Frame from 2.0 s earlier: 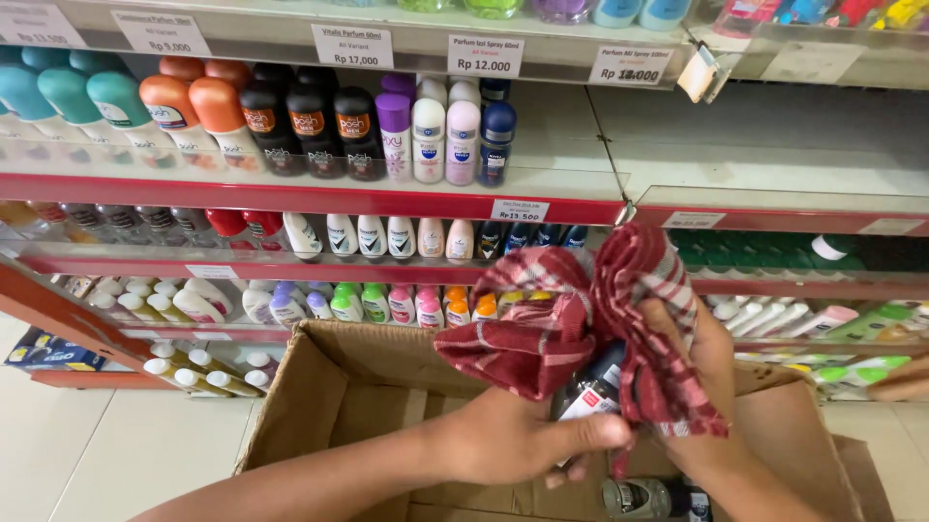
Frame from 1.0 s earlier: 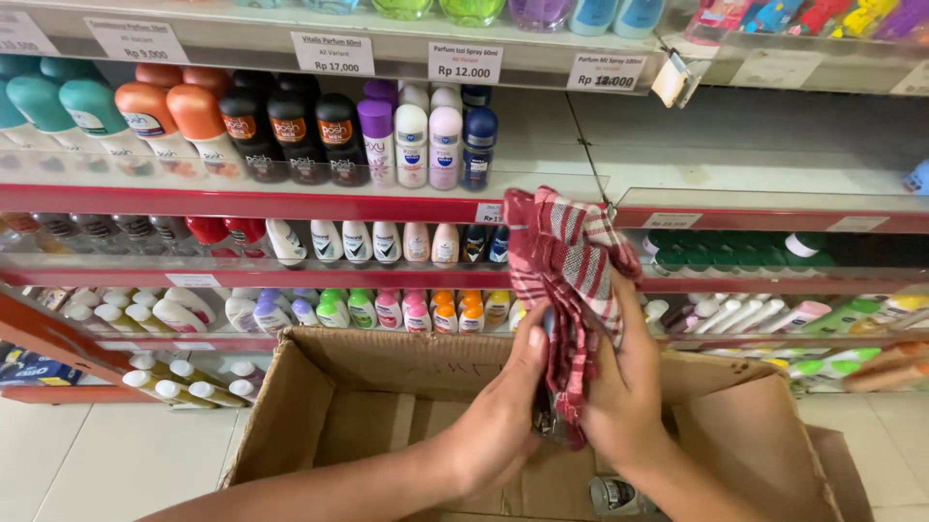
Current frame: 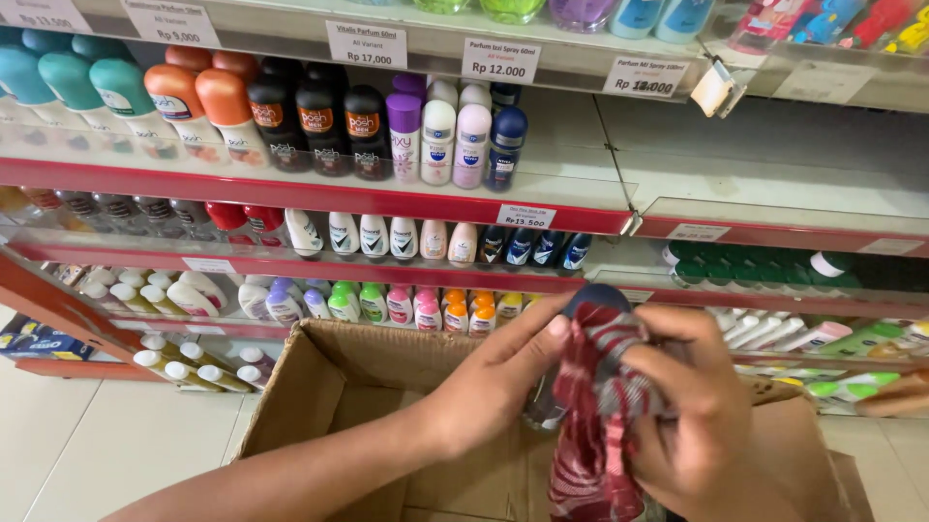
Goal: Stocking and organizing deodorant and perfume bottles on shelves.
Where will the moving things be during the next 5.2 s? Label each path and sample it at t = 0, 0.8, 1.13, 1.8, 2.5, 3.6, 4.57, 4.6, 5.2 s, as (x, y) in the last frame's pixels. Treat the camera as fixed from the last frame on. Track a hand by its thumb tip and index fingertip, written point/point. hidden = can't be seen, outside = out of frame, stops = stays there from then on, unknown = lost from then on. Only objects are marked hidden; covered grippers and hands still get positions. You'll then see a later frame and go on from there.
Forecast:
clear roll-on deodorant with navy cap: (572, 352) (561, 328) (550, 356) (549, 357) (539, 368) (541, 366) (533, 355) (536, 356) (544, 377)
red and white plaid cloth: (598, 421) (570, 432) (586, 418) (584, 432) (592, 426) (577, 431) (601, 442) (609, 429) (565, 443)
left hand: (560, 325)/(599, 304) (539, 304)/(575, 281) (542, 317)/(571, 300) (558, 321)/(574, 308) (540, 314)/(556, 329) (539, 317)/(566, 342) (513, 292)/(552, 294) (515, 293)/(558, 297) (530, 327)/(567, 336)
right hand: (620, 386)/(621, 356) (560, 390)/(568, 361) (571, 370)/(579, 341) (562, 404)/(570, 379) (569, 394)/(575, 372) (560, 416)/(561, 391) (562, 404)/(574, 377) (575, 395)/(590, 366) (547, 406)/(565, 382)

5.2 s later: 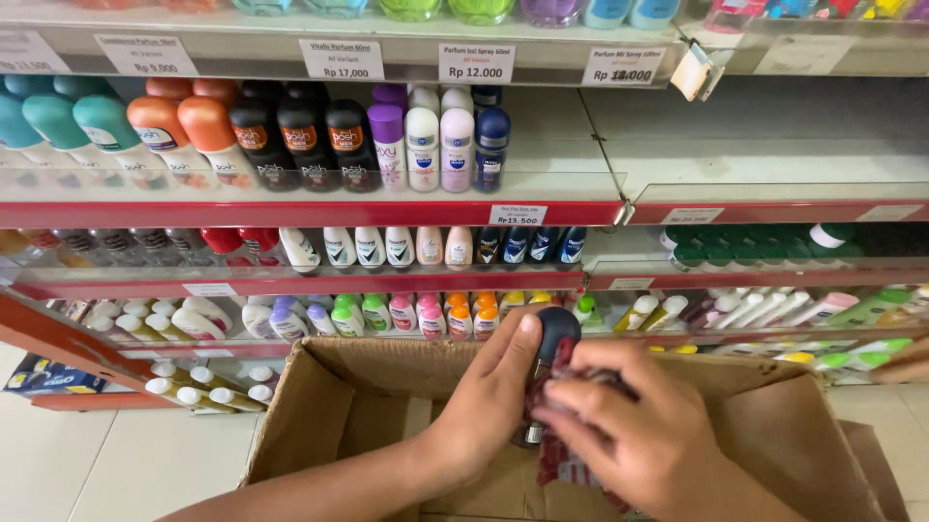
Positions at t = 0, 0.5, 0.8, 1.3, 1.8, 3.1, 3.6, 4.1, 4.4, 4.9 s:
clear roll-on deodorant with navy cap: (546, 371) (530, 373) (537, 367) (536, 352) (525, 357) (543, 343) (556, 351) (556, 371) (570, 385) (550, 398)
red and white plaid cloth: (569, 435) (569, 446) (605, 422) (577, 435) (552, 454) (589, 442) (615, 426) (616, 406) (608, 448) (596, 441)
left hand: (528, 322)/(565, 328) (520, 321)/(530, 335) (528, 316)/(549, 326) (527, 307)/(556, 314) (526, 317)/(538, 333) (523, 319)/(533, 311) (569, 372)/(551, 319) (569, 405)/(550, 320) (569, 425)/(556, 347) (566, 400)/(561, 373)
right hand: (549, 399)/(564, 374) (536, 419)/(550, 393) (559, 384)/(567, 357) (541, 395)/(545, 367) (531, 431)/(530, 404) (562, 384)/(564, 359) (595, 361)/(602, 331) (607, 370)/(596, 334) (586, 387)/(575, 333) (588, 393)/(593, 351)

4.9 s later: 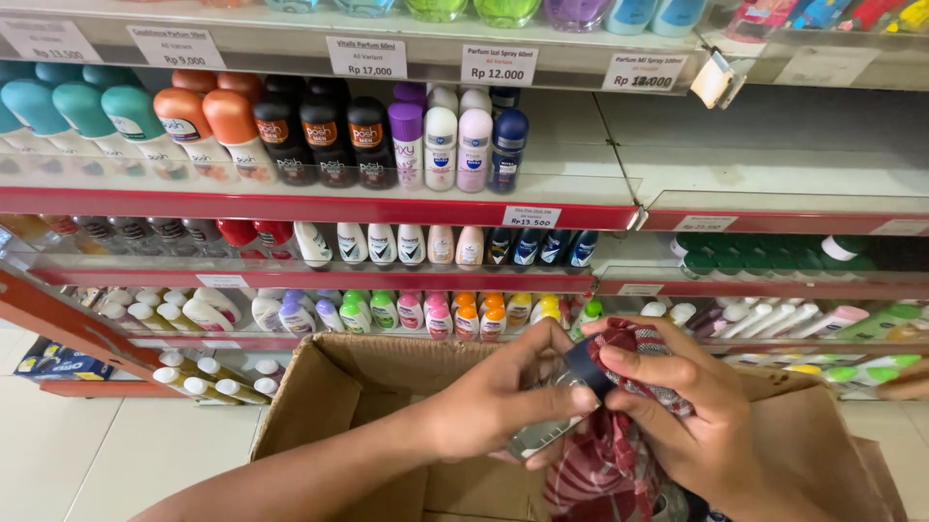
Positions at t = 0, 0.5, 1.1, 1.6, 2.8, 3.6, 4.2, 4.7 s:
clear roll-on deodorant with navy cap: (563, 397) (573, 366) (550, 340) (534, 321) (528, 326) (525, 312) (575, 323) (569, 312)
red and white plaid cloth: (610, 442) (615, 442) (553, 448) (587, 427) (585, 442) (594, 444) (635, 429) (643, 424)
left hand: (581, 400)/(574, 373) (590, 408)/(569, 342) (525, 315)/(548, 329) (518, 286)/(542, 286) (529, 302)/(514, 290) (542, 299)/(488, 261) (579, 333)/(545, 327) (559, 312)/(551, 339)
right hand: (603, 394)/(610, 352) (603, 385)/(603, 327) (526, 466)/(514, 393) (562, 413)/(538, 383) (560, 378)/(568, 372) (560, 375)/(581, 289) (626, 340)/(622, 287) (618, 362)/(615, 269)

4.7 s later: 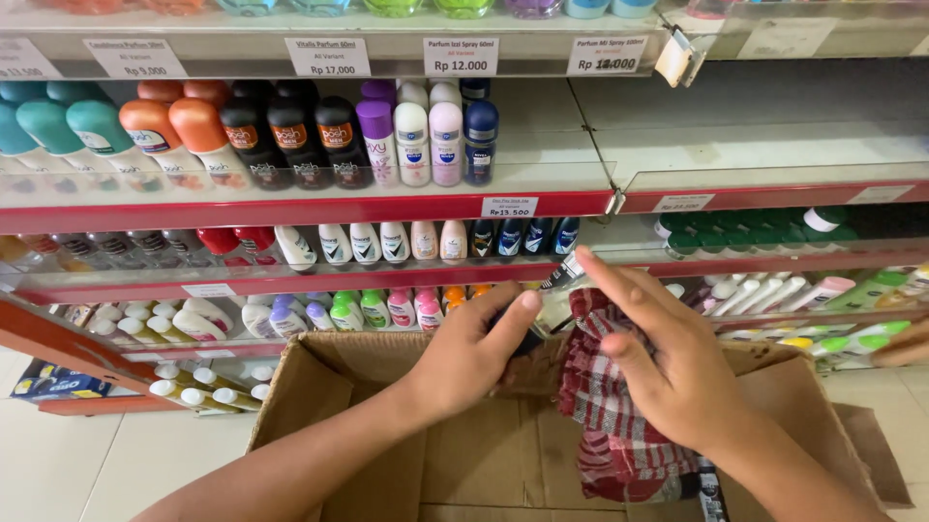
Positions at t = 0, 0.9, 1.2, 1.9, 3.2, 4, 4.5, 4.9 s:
clear roll-on deodorant with navy cap: (544, 302) (545, 316) (538, 310) (549, 316) (524, 324) (516, 302) (511, 297) (535, 317)
red and white plaid cloth: (615, 406) (637, 423) (636, 423) (601, 419) (554, 428) (563, 436) (605, 419) (567, 446)
left hand: (534, 301)/(529, 330) (552, 336)/(518, 306) (547, 331)/(520, 298) (539, 315)/(559, 294) (490, 296)/(573, 316) (523, 286)/(508, 275) (494, 278)/(520, 271) (531, 319)/(523, 282)
right hand: (589, 346)/(584, 255) (583, 361)/(583, 285) (605, 328)/(594, 282) (558, 346)/(582, 327) (514, 429)/(561, 296) (523, 397)/(541, 289) (594, 335)/(597, 304) (530, 380)/(555, 333)

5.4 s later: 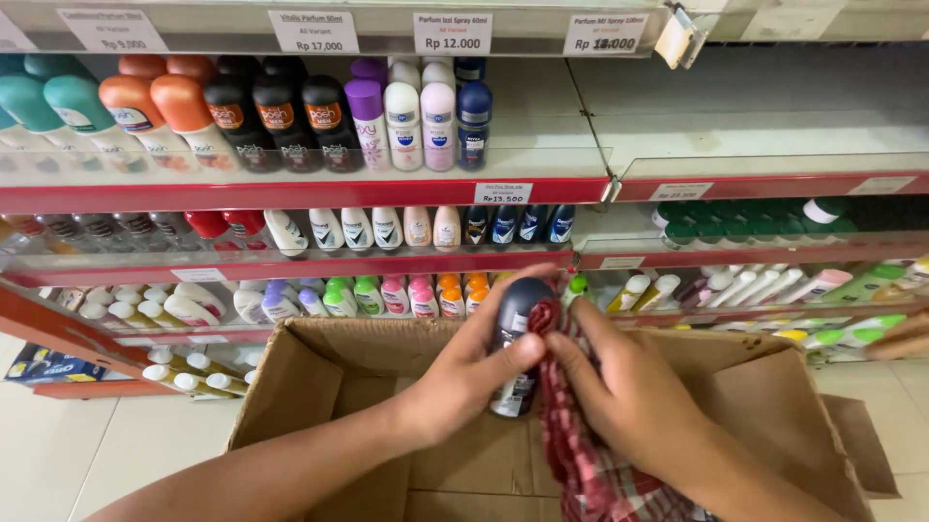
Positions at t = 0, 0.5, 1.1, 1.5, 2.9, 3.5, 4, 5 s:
clear roll-on deodorant with navy cap: (518, 348) (527, 379) (492, 324) (490, 320) (529, 366) (511, 328) (470, 268) (548, 226)
red and white plaid cloth: (588, 435) (601, 434) (551, 454) (558, 437) (639, 450) (553, 451) (535, 477) (469, 509)
left hand: (539, 338)/(550, 274) (524, 332)/(552, 299) (469, 281)/(490, 286) (466, 272)/(483, 271) (533, 321)/(559, 343) (486, 294)/(534, 317) (428, 233)/(482, 255) (533, 245)/(528, 188)
right hand: (550, 340)/(558, 322) (566, 323)/(571, 306) (498, 392)/(518, 345) (522, 365)/(527, 329) (549, 387)/(532, 305) (515, 428)/(526, 284) (513, 422)/(518, 375) (530, 249)/(548, 194)

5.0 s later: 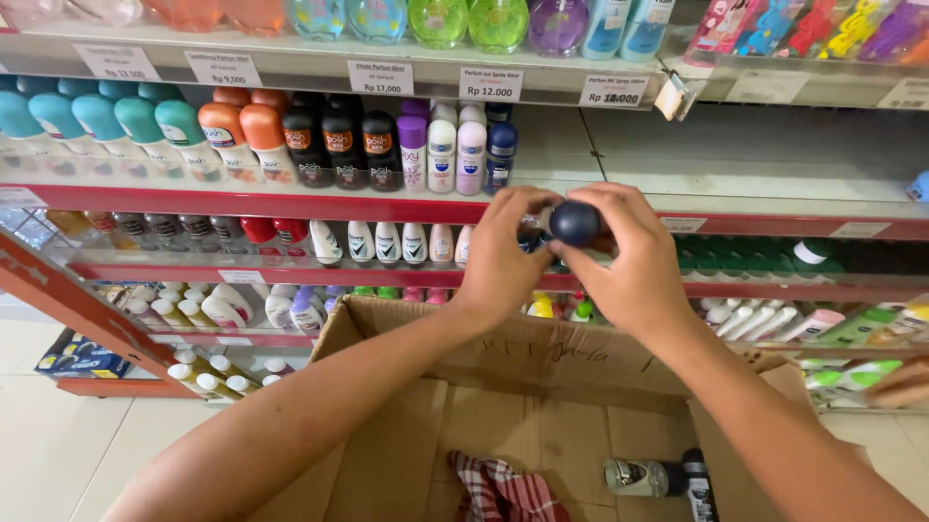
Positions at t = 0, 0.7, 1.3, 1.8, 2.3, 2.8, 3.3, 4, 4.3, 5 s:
clear roll-on deodorant with navy cap: (569, 228) (552, 162) (536, 148) (532, 152) (531, 150) (533, 146) (527, 146) hidden hidden hidden
left hand: (555, 246)/(554, 197) (539, 211)/(533, 163) (528, 212)/(536, 187) (530, 216)/(538, 201) (531, 215)/(540, 202) (533, 216)/(541, 204) (530, 216)/(538, 202) (513, 207)/(499, 179) (517, 209)/(496, 178) (521, 209)/(499, 178)
right hand: (554, 245)/(571, 200) (545, 169)/(560, 137) (526, 166)/(551, 141) (525, 166)/(532, 146) (537, 161)/(527, 141) (533, 158)/(526, 143) (529, 158)/(520, 147) (531, 157)/(524, 151) (522, 154)/(520, 128) (496, 165)/(515, 150)

